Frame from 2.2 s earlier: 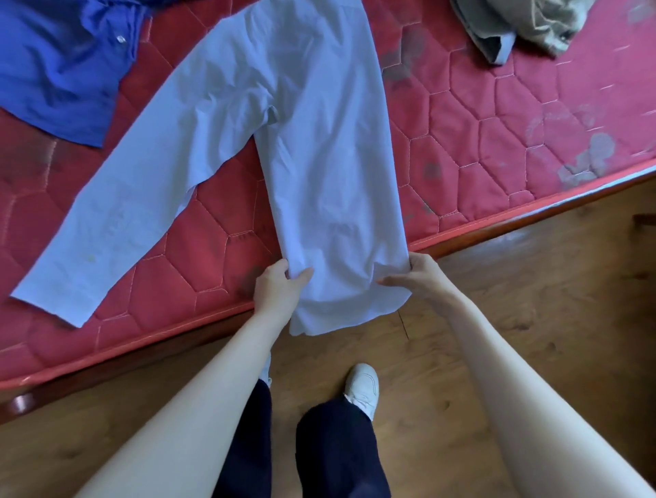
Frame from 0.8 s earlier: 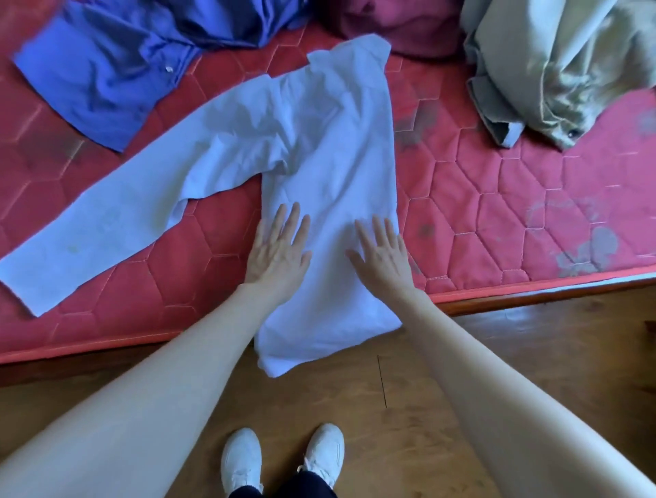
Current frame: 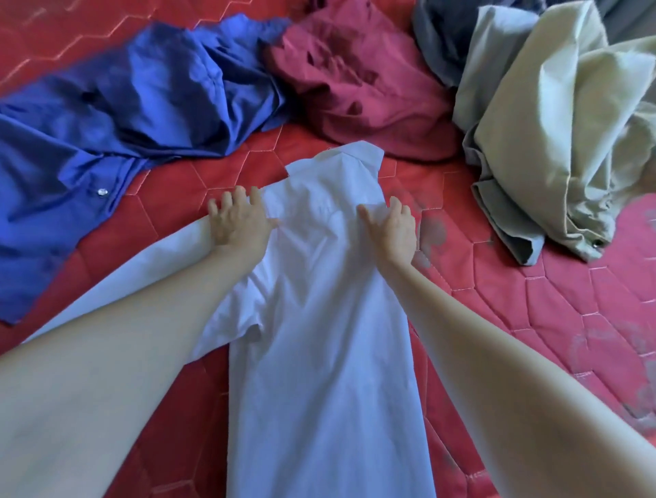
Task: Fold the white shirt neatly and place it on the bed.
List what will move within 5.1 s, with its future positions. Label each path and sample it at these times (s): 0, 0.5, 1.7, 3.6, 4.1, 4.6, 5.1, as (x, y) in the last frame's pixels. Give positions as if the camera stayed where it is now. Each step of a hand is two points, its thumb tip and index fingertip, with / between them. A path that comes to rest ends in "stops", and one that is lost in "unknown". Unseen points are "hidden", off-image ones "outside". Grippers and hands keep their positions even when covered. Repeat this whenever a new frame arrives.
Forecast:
white long-sleeved shirt: (318, 334) (324, 264) (317, 246) (323, 287) (323, 287) (324, 289) (305, 209)
left hand: (275, 216)/(249, 193) (276, 132)/(256, 135) (303, 275)/(301, 242) unknown
right hand: (362, 206)/(391, 202) (371, 122)/(381, 132) (322, 271)/(325, 239) outside/(416, 469) unknown

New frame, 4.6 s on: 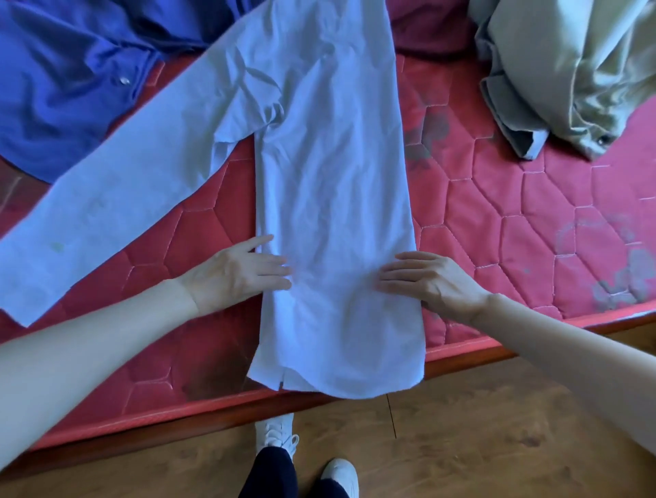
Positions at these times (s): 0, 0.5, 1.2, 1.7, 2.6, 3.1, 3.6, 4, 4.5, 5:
white long-sleeved shirt: (328, 169) (313, 106) (317, 173) (325, 217) (319, 216) (319, 216) (319, 216) (319, 216) (283, 215) (274, 211)
left hand: (286, 263)/(289, 268) (265, 105)/(271, 113) (286, 277)/(284, 269) (251, 298)/(237, 276) (316, 216)/(317, 188) (283, 183)/(283, 158) (45, 310)/(32, 270) outside outside outside
right hand: (400, 271)/(375, 275) (374, 107)/(380, 126) (388, 260)/(409, 277) (411, 308)/(431, 283) (334, 228)/(334, 195) (333, 201)/(339, 166) (147, 276)/(131, 225) outside outside outside

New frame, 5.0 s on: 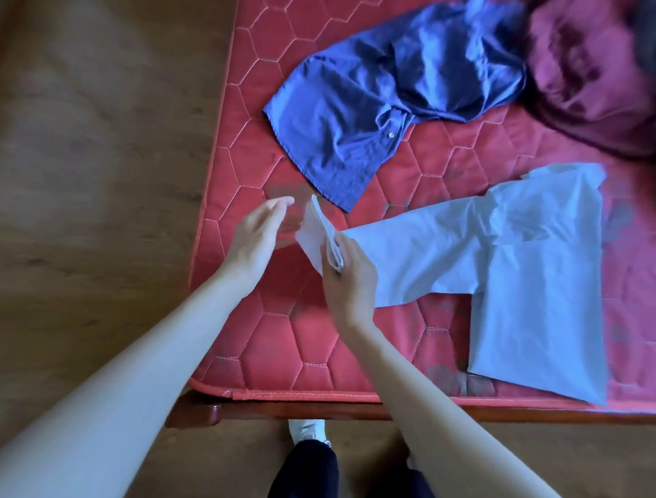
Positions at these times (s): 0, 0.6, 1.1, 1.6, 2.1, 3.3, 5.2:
white long-sleeved shirt: (512, 267) (502, 268) (523, 285) (531, 283) (525, 282) (526, 272) (589, 280)
left hand: (284, 202)/(297, 198) (493, 315)/(516, 252) (548, 290)/(553, 255) (532, 269)/(528, 234) (515, 256)/(517, 225) (515, 235)/(512, 205) (604, 229)/(566, 253)
right hand: (330, 251)/(321, 244) (654, 299)/outside outside outside outside (530, 275)/(535, 251) (571, 290)/(572, 287)

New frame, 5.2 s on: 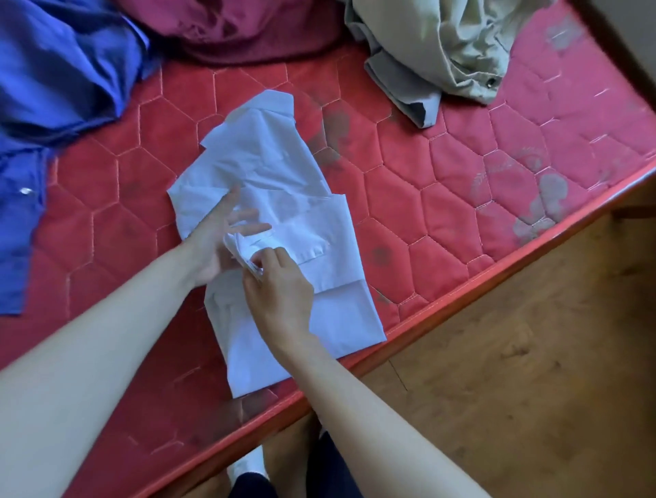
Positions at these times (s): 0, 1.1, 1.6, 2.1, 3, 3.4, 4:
white long-sleeved shirt: (282, 241) (275, 245) (265, 242) (265, 242) (280, 299) (273, 250) (266, 222)
left hand: (244, 189)/(263, 218) (268, 248)/(259, 215) (277, 322)/(267, 281) (254, 373)/(273, 325) (224, 424)/(275, 378) (205, 242)/(190, 248) (203, 201)/(183, 171)
right hand: (255, 271)/(258, 265) (305, 248)/(312, 216) (311, 305)/(309, 259) (343, 336)/(306, 310) (389, 381)/(324, 360) (324, 213)/(349, 208) (291, 157)/(284, 138)

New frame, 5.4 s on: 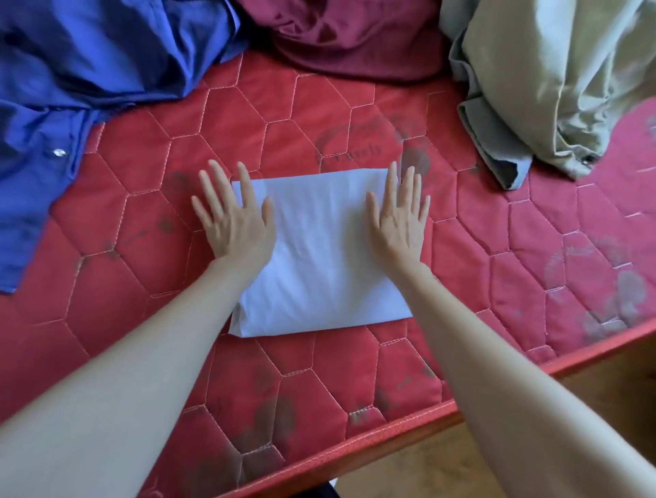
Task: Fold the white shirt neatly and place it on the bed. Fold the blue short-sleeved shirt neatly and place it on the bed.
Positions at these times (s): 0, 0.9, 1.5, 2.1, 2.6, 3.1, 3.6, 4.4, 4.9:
white long-sleeved shirt: (320, 254) (318, 254) (176, 319) outside outside (11, 400) stops
blue short-sleeved shirt: (77, 82) (77, 82) (77, 82) (77, 82) (77, 82) (77, 82) (77, 82) (77, 82) (44, 86)
left hand: (263, 200)/(237, 166) (263, 263)/(233, 274) (89, 351)/(69, 360) outside outside outside outside (6, 231)/outside outside
right hand: (372, 196)/(393, 167) (368, 262)/(388, 276) (247, 320)/(262, 335) (84, 380)/(116, 375) (17, 406)/(16, 360) (11, 373)/outside (68, 314)/(68, 270) (52, 183)/(20, 113) (29, 142)/(37, 141)

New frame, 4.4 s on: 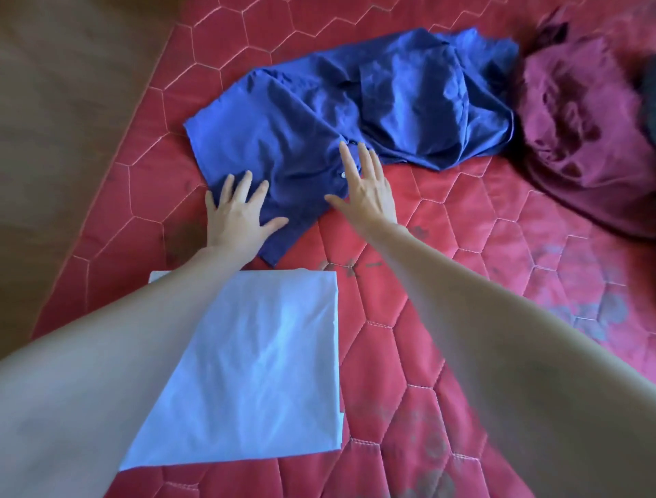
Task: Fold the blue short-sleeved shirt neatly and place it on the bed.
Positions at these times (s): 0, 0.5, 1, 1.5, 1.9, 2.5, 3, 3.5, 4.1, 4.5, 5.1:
blue short-sleeved shirt: (343, 118) (351, 125) (553, 149) outside outside (526, 347) outside hidden hidden hidden hidden
left hand: (282, 218)/(263, 182) (284, 196)/(275, 201) (582, 26)/(548, 63) unknown
right hand: (329, 197)/(346, 144) (352, 170)/(348, 168) outside outside outside (551, 343)/(538, 312) outside unknown

